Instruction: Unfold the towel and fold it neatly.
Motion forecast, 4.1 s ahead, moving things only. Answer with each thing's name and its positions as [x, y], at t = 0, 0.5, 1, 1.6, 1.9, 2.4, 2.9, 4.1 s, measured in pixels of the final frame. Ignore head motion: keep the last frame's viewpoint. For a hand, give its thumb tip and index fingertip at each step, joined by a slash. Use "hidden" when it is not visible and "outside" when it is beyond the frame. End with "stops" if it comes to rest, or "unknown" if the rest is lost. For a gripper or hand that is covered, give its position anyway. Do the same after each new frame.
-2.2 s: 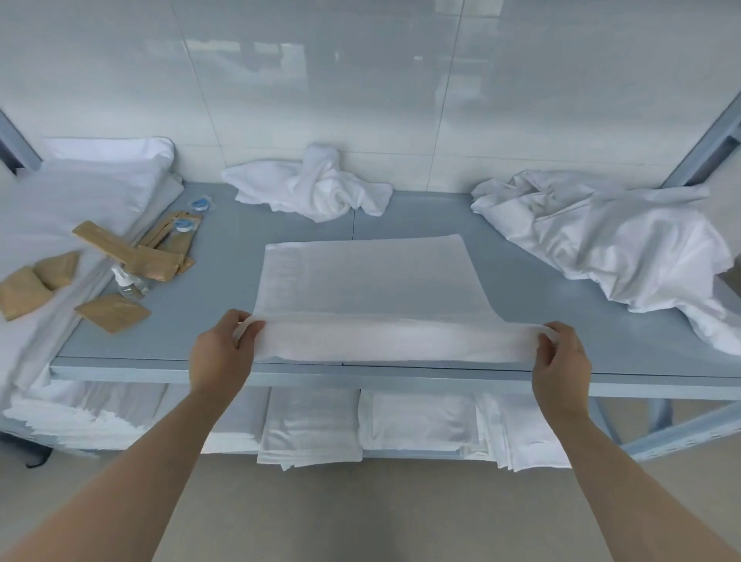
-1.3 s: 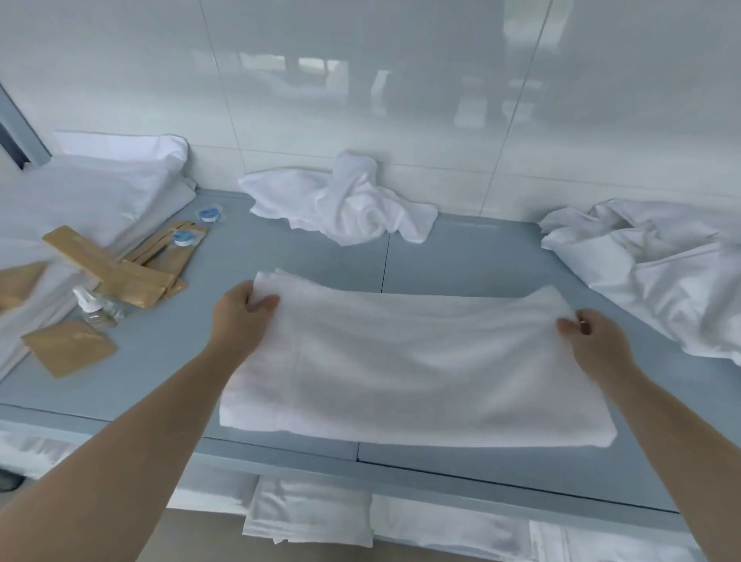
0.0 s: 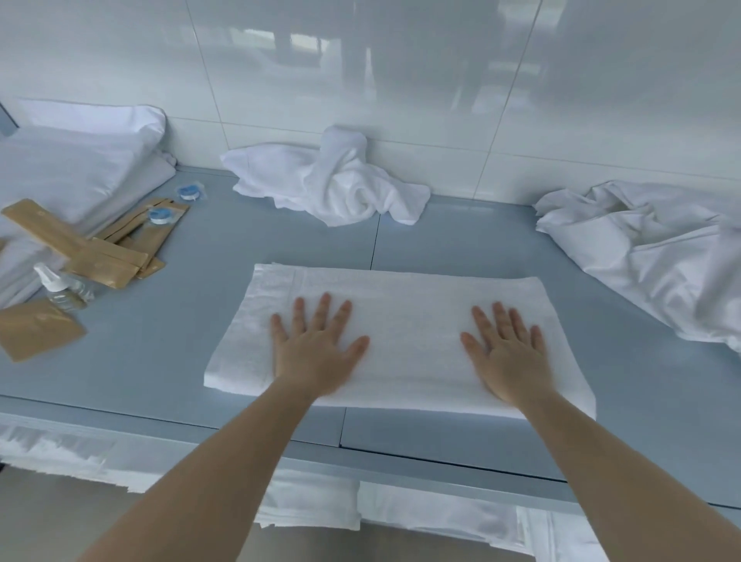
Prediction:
white towel: [403, 338] [403, 338] [406, 345] [475, 380] [453, 399] [452, 366] [456, 364] [482, 347]
left hand: [362, 335]/[343, 297] [387, 312]/[383, 280] [315, 308]/[308, 285] [423, 338]/[411, 298] [436, 341]/[452, 310] [443, 297]/[429, 261] [452, 282]/[441, 249] [465, 328]/[458, 298]
right hand: [469, 334]/[480, 306] [390, 305]/[388, 278] [486, 323]/[502, 298] [512, 356]/[523, 321] [455, 309]/[449, 283] [452, 279]/[451, 258] [461, 309]/[464, 281] [475, 381]/[480, 343]

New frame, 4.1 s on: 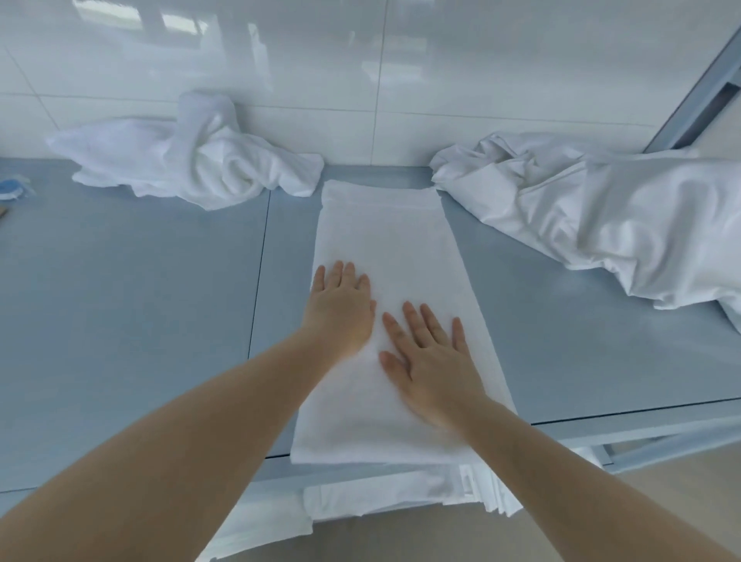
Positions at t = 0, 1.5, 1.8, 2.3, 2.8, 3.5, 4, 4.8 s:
white towel: [394, 313] [407, 345] [441, 418] [407, 346] [397, 342] [402, 336] [392, 339] [484, 334]
left hand: [371, 296]/[361, 266] [301, 510]/[352, 466] [301, 561]/[321, 548] [316, 262]/[311, 285] [314, 276]/[308, 288] [365, 329]/[358, 285] [372, 297]/[362, 258] [472, 293]/[441, 254]
right hand: [386, 349]/[388, 309] [548, 506]/[508, 469] [627, 542]/[661, 552] [483, 269]/[488, 287] [463, 285]/[472, 290] [381, 335]/[382, 297] [393, 292]/[400, 263] [509, 294]/[513, 262]

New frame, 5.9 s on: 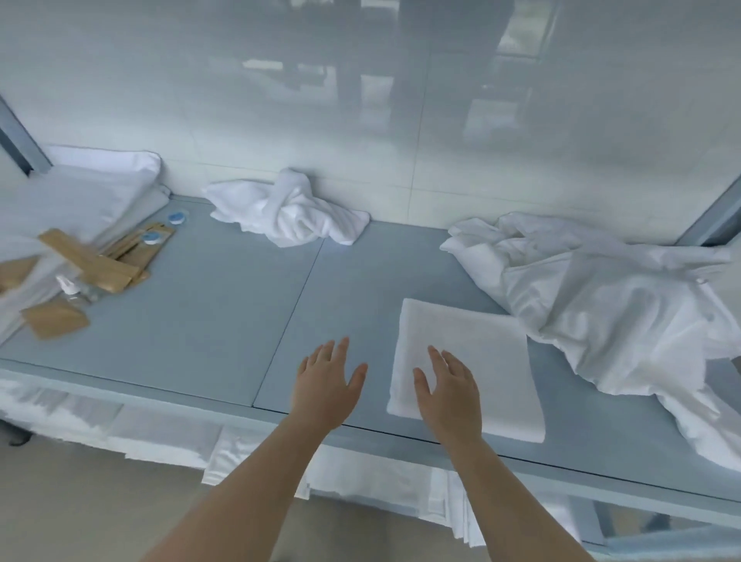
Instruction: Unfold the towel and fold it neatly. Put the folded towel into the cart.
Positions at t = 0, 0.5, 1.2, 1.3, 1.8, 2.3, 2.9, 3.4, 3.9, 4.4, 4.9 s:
white towel: [285, 212] [285, 212] [285, 212] [285, 212] [285, 212] [281, 221] [256, 269] [227, 318] [194, 335] [194, 335] [109, 361]
left hand: [361, 360]/[342, 332] [256, 342]/[240, 319] [185, 290]/[183, 268] [202, 287]/[199, 265] [277, 237]/[266, 197] [274, 240]/[279, 235] [233, 304]/[239, 299] [200, 364]/[208, 356] [160, 322]/[157, 316] [172, 315]/[177, 305] [66, 261]/[78, 256]
right hand: [419, 368]/[433, 345] [313, 345]/[331, 325] [230, 297]/[254, 281] [241, 292]/[263, 275] [296, 230]/[311, 203] [299, 239]/[302, 237] [263, 302]/[270, 295] [236, 367]/[240, 355] [202, 346]/[228, 344] [190, 333]/[186, 338] [74, 277]/[86, 266]

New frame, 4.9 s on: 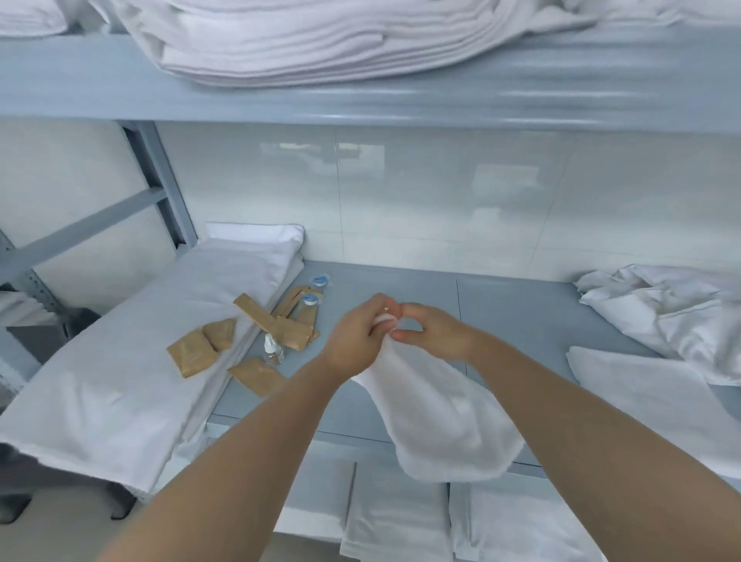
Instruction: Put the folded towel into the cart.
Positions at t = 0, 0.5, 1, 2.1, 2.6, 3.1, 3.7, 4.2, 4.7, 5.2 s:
white towel: [434, 406] [421, 394] [476, 401] [528, 418] [529, 430] [476, 506] outside [507, 524] [488, 539] outside
left hand: [387, 319]/[396, 315] [395, 293]/[382, 304] [394, 310]/[393, 321] [493, 292]/[493, 300] [463, 332]/[449, 339] [392, 298]/[402, 318] [554, 390]/[536, 409] [490, 281]/[478, 302] [444, 291]/[440, 313] [488, 325]/[498, 336]
right hand: [390, 332]/[385, 323] [459, 264]/[478, 268] [576, 280]/[571, 285] [585, 304]/[600, 280] [621, 294]/[632, 320] [542, 346]/[555, 327] [545, 410]/[560, 370] [641, 500]/[673, 532] [677, 459]/[699, 494] [584, 407]/[581, 400]

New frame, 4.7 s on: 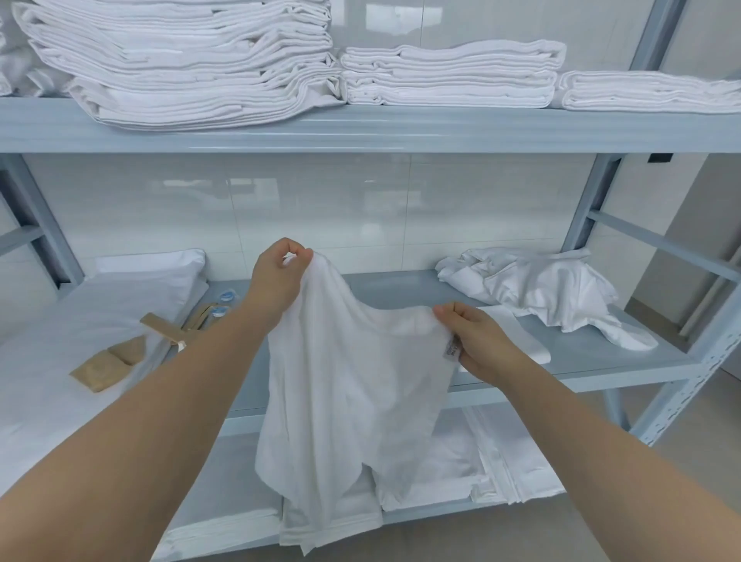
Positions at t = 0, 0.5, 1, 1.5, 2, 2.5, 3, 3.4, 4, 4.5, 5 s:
white towel: [350, 382] [352, 393] [355, 392] [328, 392] [279, 360] [243, 368] [240, 403] [236, 406] [299, 383] [321, 390] [323, 371]
left hand: [306, 248]/[304, 260] [335, 264]/[341, 270] [335, 254]/[347, 271] [317, 242]/[319, 255] [235, 194]/[235, 205] [121, 173]/[126, 184] [56, 260]/[60, 273] [69, 288]/[78, 305] [115, 291]/[121, 302] [169, 316]/[171, 324] [178, 309]/[177, 310]
right hand: [432, 311]/[439, 322] [378, 288]/[373, 282] [343, 268]/[352, 272] [331, 290]/[341, 292] [355, 364]/[357, 368] [392, 391]/[388, 399] [399, 360]/[401, 355] [420, 350]/[406, 356] [438, 285]/[441, 287] [461, 301]/[457, 304] [457, 291]/[455, 293]

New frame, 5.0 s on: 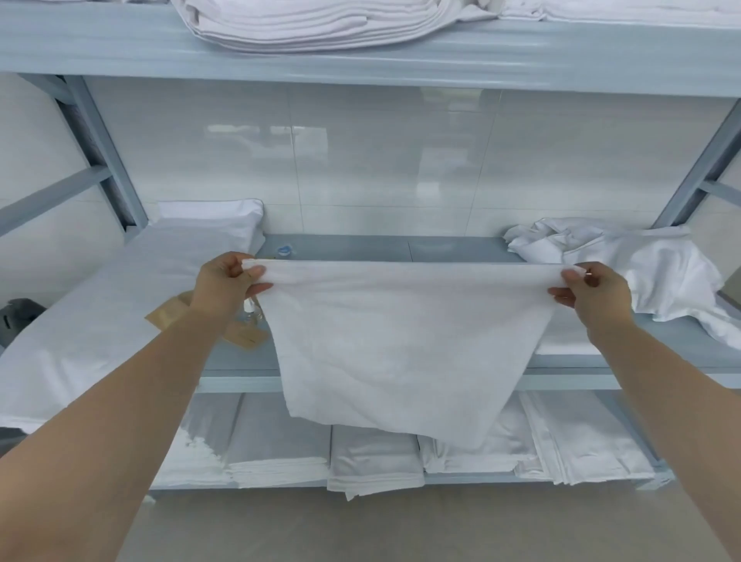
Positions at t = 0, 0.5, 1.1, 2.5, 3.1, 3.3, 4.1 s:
white towel: [405, 345] [411, 321] [409, 320] [405, 308] stops
left hand: [259, 267]/[260, 267] [296, 251]/[297, 254] [327, 257]/[326, 260] [371, 266]/[367, 260] [358, 297]/[349, 285] [407, 330]/[398, 310] [356, 327]/[342, 309]
right hand: [570, 270]/[568, 273] [548, 262]/[545, 262] [483, 257]/[483, 258] [426, 267]/[431, 256] [458, 300]/[466, 289] [409, 328]/[412, 310] [448, 326]/[454, 310]

